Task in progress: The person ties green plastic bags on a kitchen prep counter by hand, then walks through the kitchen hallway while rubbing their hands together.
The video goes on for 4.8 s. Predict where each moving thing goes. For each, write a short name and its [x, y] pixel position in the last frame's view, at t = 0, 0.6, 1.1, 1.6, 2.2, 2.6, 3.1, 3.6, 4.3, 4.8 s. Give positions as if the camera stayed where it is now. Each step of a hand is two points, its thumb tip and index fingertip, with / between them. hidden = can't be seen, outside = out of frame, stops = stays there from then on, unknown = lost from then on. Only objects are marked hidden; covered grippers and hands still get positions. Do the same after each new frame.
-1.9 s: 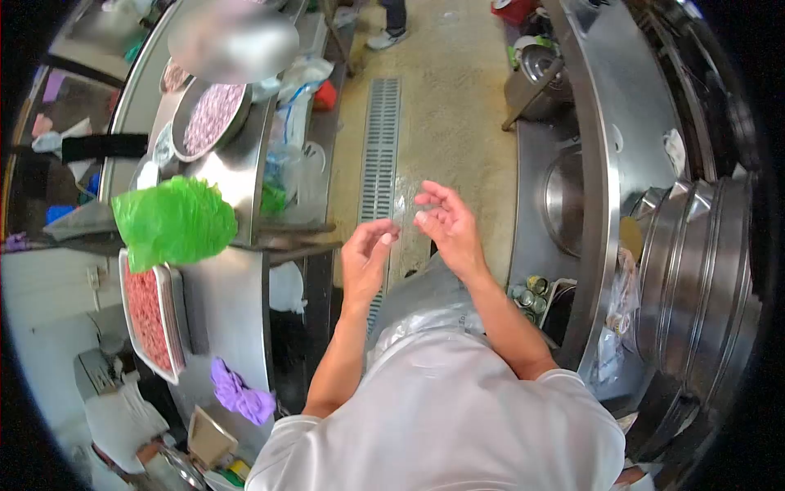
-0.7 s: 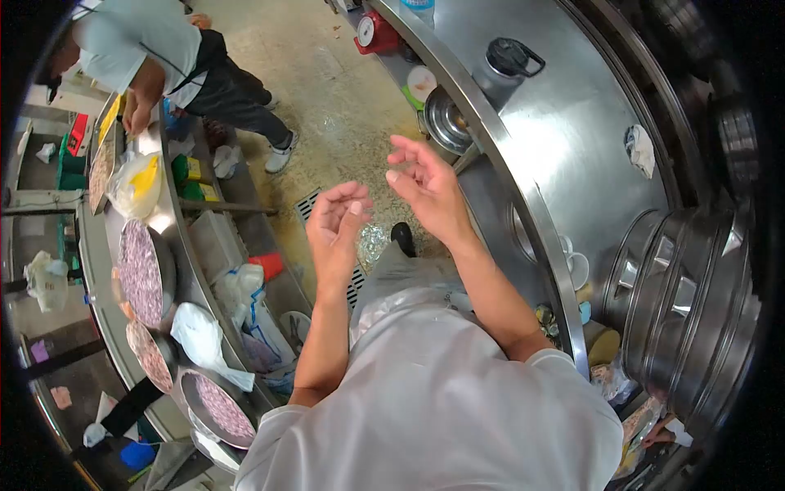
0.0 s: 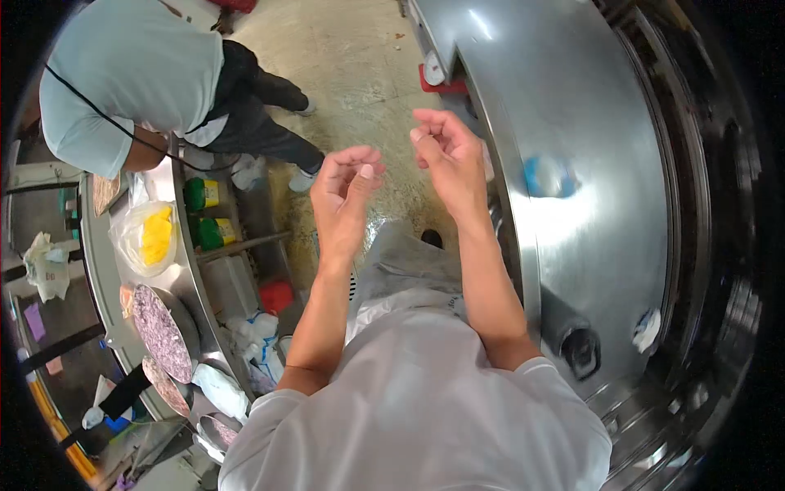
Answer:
left hand: [371, 165]/[369, 151] outside outside outside outside outside unknown
right hand: [413, 136]/[416, 114] outside outside outside outside outside unknown

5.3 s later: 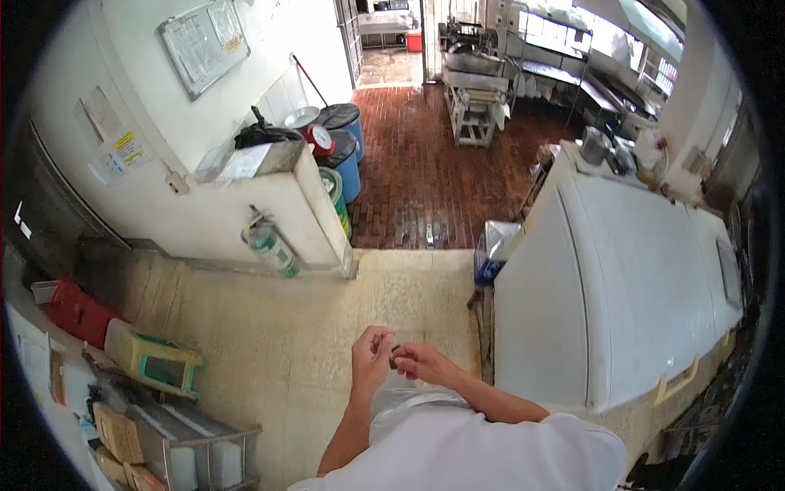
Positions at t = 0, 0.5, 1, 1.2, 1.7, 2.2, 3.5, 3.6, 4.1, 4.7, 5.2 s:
left hand: [389, 336]/[391, 335] [421, 152]/[419, 159] [397, 95]/[396, 97] [386, 91]/[384, 91] [390, 75]/[390, 75] [375, 60]/[376, 61] [383, 34]/[382, 34] [381, 32]/[381, 32] [382, 26]/[382, 26] [393, 22]/[393, 22] [398, 29]/[398, 30]
right hand: [396, 360]/[392, 358] [421, 207]/[418, 206] [410, 97]/[411, 94] [399, 90]/[402, 87] [396, 80]/[397, 79] [383, 59]/[382, 57] [383, 33]/[383, 34] [382, 32]/[382, 32] [385, 27]/[385, 28] [395, 20]/[396, 20] [399, 26]/[399, 27]

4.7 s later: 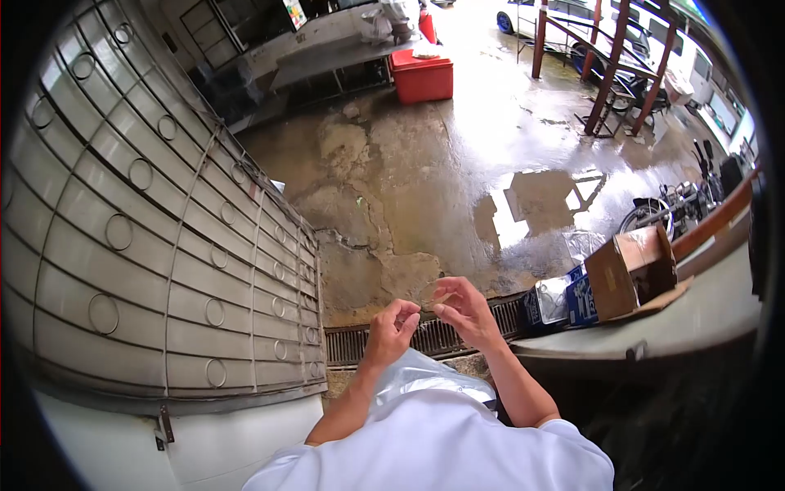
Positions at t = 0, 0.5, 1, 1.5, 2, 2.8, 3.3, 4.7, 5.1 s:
left hand: [419, 316]/[417, 310] [415, 189]/[413, 189] [398, 106]/[399, 107] [354, 76]/[355, 78] [321, 68]/[321, 70] [271, 90]/[268, 89] [238, 99]/[237, 100] [181, 114]/[175, 116] [184, 117]/[178, 119]
right hand: [438, 308]/[439, 289] [418, 176]/[418, 175] [408, 107]/[409, 107] [360, 72]/[360, 72] [329, 64]/[328, 64] [269, 85]/[266, 86] [244, 95]/[242, 96] [188, 114]/[185, 112] [181, 114]/[178, 112]

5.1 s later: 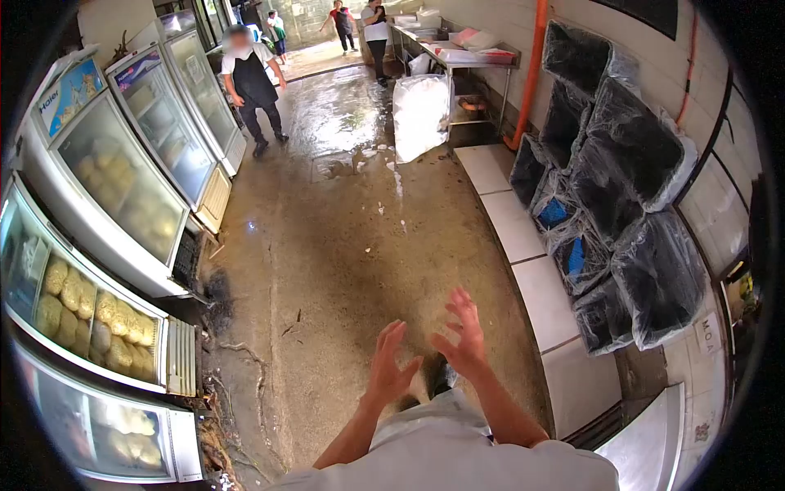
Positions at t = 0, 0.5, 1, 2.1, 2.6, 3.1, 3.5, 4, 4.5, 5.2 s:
left hand: [419, 361]/[404, 327] [445, 270]/[430, 241] [437, 254]/[419, 226] [367, 192]/[338, 170] [337, 168]/[311, 149] [324, 134]/[309, 119] [414, 201]/[418, 194] [451, 364]/[465, 359] outside outside
right hand: [430, 339]/[453, 293] [462, 247]/[481, 204] [453, 225]/[471, 189] [372, 165]/[385, 135] [356, 156]/[373, 132] [357, 180]/[369, 162] [406, 157]/[417, 141] [434, 380]/[451, 383] outside outside

